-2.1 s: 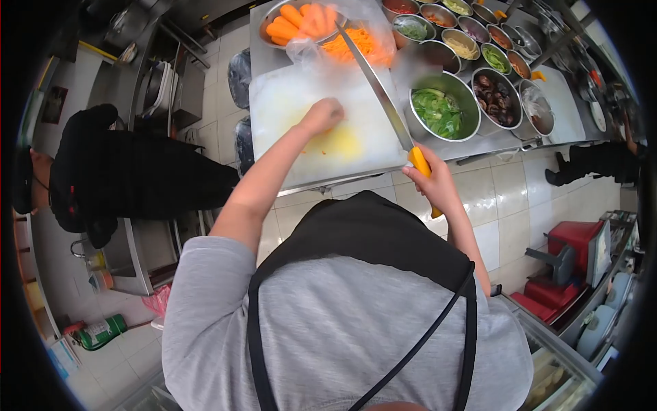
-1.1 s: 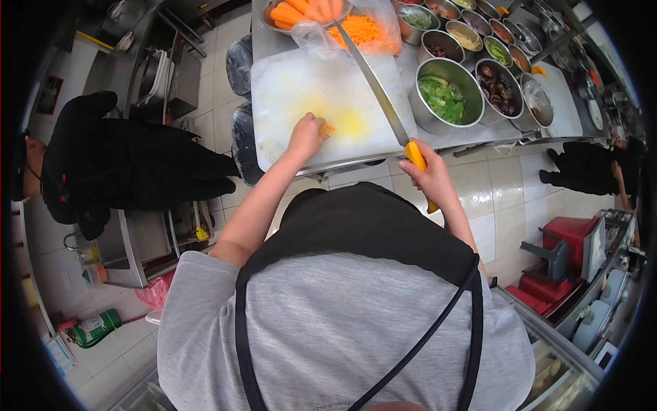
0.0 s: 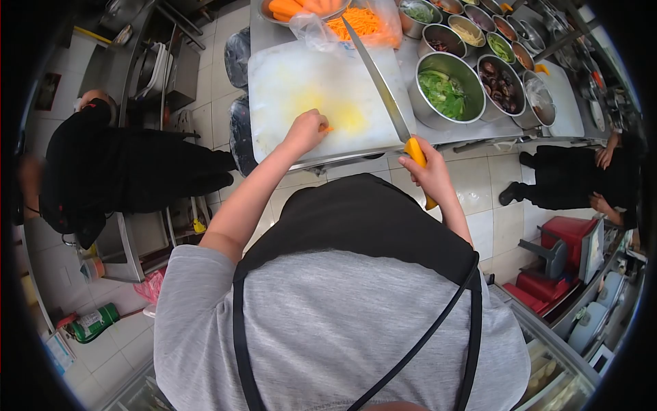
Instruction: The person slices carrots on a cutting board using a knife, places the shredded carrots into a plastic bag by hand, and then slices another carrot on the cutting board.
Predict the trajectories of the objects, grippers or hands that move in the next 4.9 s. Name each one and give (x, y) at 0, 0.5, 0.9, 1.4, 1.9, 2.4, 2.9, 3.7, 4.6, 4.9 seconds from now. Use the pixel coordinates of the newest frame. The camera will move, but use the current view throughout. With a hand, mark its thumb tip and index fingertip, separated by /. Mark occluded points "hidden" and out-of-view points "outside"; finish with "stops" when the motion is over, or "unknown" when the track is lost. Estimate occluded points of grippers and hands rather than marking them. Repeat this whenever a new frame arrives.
long knife with yellow handle: (393, 110) (384, 106) (418, 94) (421, 91) (413, 77) (409, 102) (408, 103) (405, 92) (394, 113) (381, 117)
peeled whole carrot: (283, 8) (283, 8) (283, 8) (283, 8) (283, 8) (283, 8) (283, 8) (279, 8) (329, 90) (336, 98)
left hand: (322, 127)/(324, 125) (325, 127)/(325, 126) (335, 21)/(334, 14) (335, 61)/(336, 53) (324, 125)/(325, 125) (323, 82)/(321, 78) (297, 50)/(297, 47) (282, 4)/outside (334, 102)/(334, 81) (341, 105)/(339, 84)
right hand: (399, 156)/(408, 136) (393, 152)/(402, 132) (420, 149)/(429, 130) (424, 142)/(433, 123) (419, 125)/(426, 108) (415, 139)/(423, 124) (413, 140)/(420, 124) (411, 134)/(419, 118) (403, 145)/(408, 127) (398, 155)/(401, 134)

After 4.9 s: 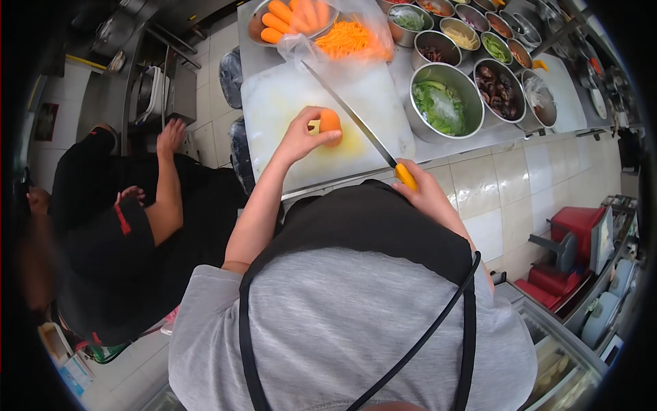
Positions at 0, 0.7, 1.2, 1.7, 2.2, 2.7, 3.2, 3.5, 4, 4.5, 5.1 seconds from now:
long knife with yellow handle: (376, 143) (367, 153) (366, 164) (366, 165) (352, 153) (348, 146) (350, 140) (347, 136) (350, 137) (345, 132) (358, 139)
left hand: (335, 133)/(331, 111) (326, 129)/(321, 118) (323, 131)/(317, 125) (323, 131)/(318, 123) (323, 134)/(318, 126) (322, 132)/(318, 123) (325, 128)/(320, 119) stops
right hand: (395, 182)/(398, 158) (392, 194)/(393, 172) (399, 214)/(399, 192) (401, 214)/(402, 193) (391, 199)/(394, 186) (386, 183)/(388, 176) (382, 175)/(388, 168) (378, 168)/(385, 161) (381, 168)/(388, 162) (377, 162)/(383, 156) (385, 167)/(389, 158)

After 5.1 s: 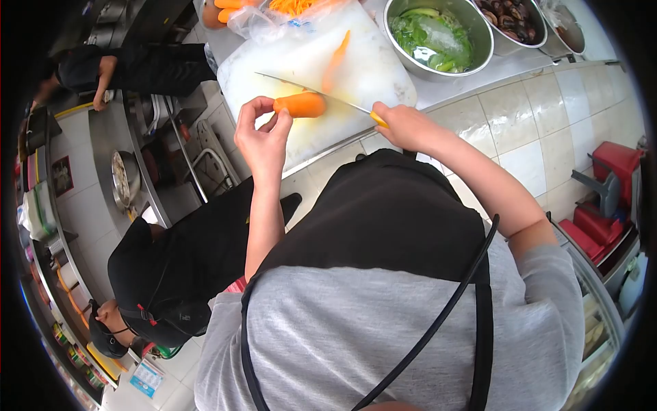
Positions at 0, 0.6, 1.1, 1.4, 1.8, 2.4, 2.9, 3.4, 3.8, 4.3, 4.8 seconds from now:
long knife with yellow handle: (340, 101) (367, 101) (384, 104) (385, 107) (382, 112) (364, 101) (367, 105) (358, 98) (362, 101) (354, 96) (338, 89)
peeled whole carrot: (301, 105) (274, 102) stops
wide carrot slice: (332, 74) (332, 74) (336, 64) (363, 86) (366, 93) stops
left hand: (283, 105)/(273, 98) (272, 79)/(247, 75) (327, 74)/(321, 68) (342, 87)/(341, 83) (348, 92)/(348, 88) (345, 95)/(346, 90) (342, 97)/(343, 94) stops
right hand: (378, 126)/(382, 114) (406, 147)/(414, 132) (425, 152)/(435, 140) (426, 158)/(436, 146) (419, 159)/(428, 147) (399, 142)/(407, 127) (400, 147)/(408, 133) (397, 141)/(404, 129) (398, 142)/(404, 128) (393, 136)/(400, 126) (378, 119)/(383, 111)

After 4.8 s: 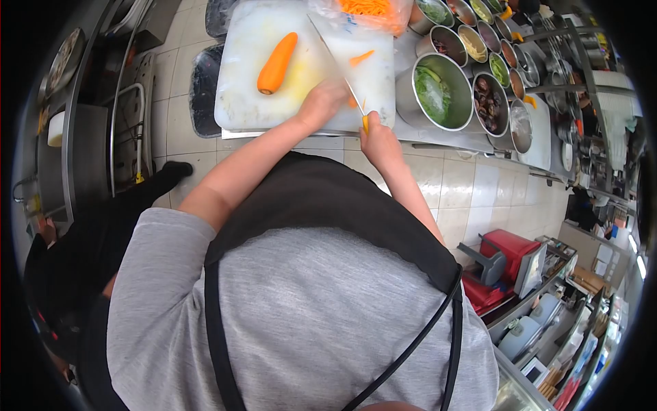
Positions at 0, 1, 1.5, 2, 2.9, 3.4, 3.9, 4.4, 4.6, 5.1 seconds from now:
long knife with yellow handle: (348, 85) (356, 97) (354, 96) (348, 88) (349, 91) (350, 95) (351, 97) (349, 87) (351, 93) (348, 93)
right hand: (366, 125)/(371, 122) (367, 139)/(378, 132) (367, 140)/(377, 133) (363, 129)/(372, 124) (365, 130)/(373, 127) (367, 133)/(375, 128) (368, 136)/(376, 133) (364, 123)/(372, 118) (368, 127)/(377, 123) (366, 135)/(373, 130)

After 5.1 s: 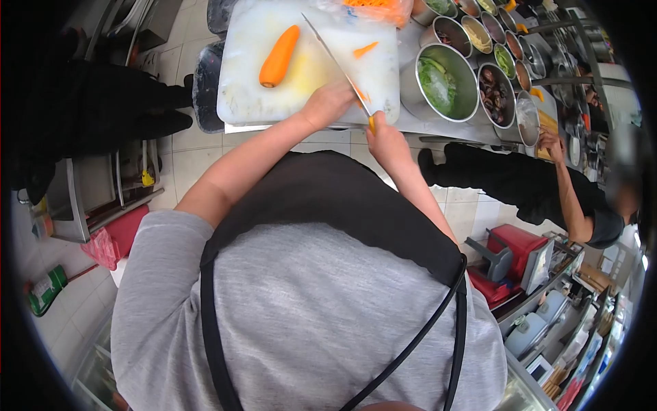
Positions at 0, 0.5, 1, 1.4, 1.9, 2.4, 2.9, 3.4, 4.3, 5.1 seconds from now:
long knife with yellow handle: (351, 84) (359, 76) (353, 87) (371, 94) (362, 93) (359, 90) (353, 81) (354, 84) (349, 79) (360, 81)
narrow carrot slice: (364, 49) (364, 49) (362, 51) (342, 76) (355, 104) (360, 102) (359, 100) (359, 100) (357, 99) hidden
left hand: (350, 98)/(349, 96) (358, 45)/(357, 41) (373, 42)/(371, 38) (344, 73)/(348, 69) (346, 95)/(351, 92) (349, 94)/(351, 91) (349, 91)/(349, 88) (347, 91)/(347, 89) (348, 90)/(348, 87) (332, 76)/(331, 68)
right hand: (370, 126)/(377, 121) (379, 114)/(386, 106) (372, 127)/(380, 120) (382, 134)/(393, 127) (378, 136)/(387, 131) (374, 135)/(384, 130) (368, 122)/(380, 114) (370, 127)/(382, 119) (368, 119)/(379, 111) (386, 118)/(392, 108)

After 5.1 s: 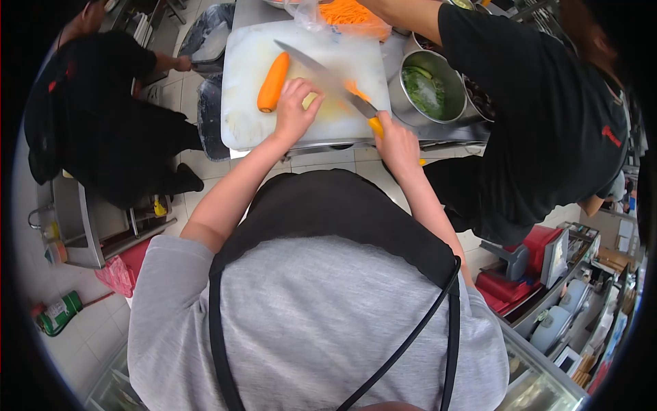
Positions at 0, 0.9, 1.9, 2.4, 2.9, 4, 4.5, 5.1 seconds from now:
long knife with yellow handle: (349, 97) (342, 117) (342, 123) (347, 122) (352, 116) (392, 102) (404, 100) (406, 100)
wide carrot slice: (355, 89) (364, 107) (364, 106) (363, 19) hidden hidden hidden hidden
left hand: (322, 95)/(320, 88) (351, 99)/(358, 91) (344, 98)/(349, 96) (357, 36)/(358, 30) (370, 2)/outside (331, 103)/(332, 102) (365, 106)/(366, 104) (360, 102)/(361, 99)
right hand: (378, 129)/(383, 118) (373, 151)/(377, 135) (370, 156)/(374, 140) (378, 156)/(381, 142) (377, 156)/(384, 141) (397, 154)/(408, 140) (406, 150)/(420, 139) (408, 150)/(421, 138)

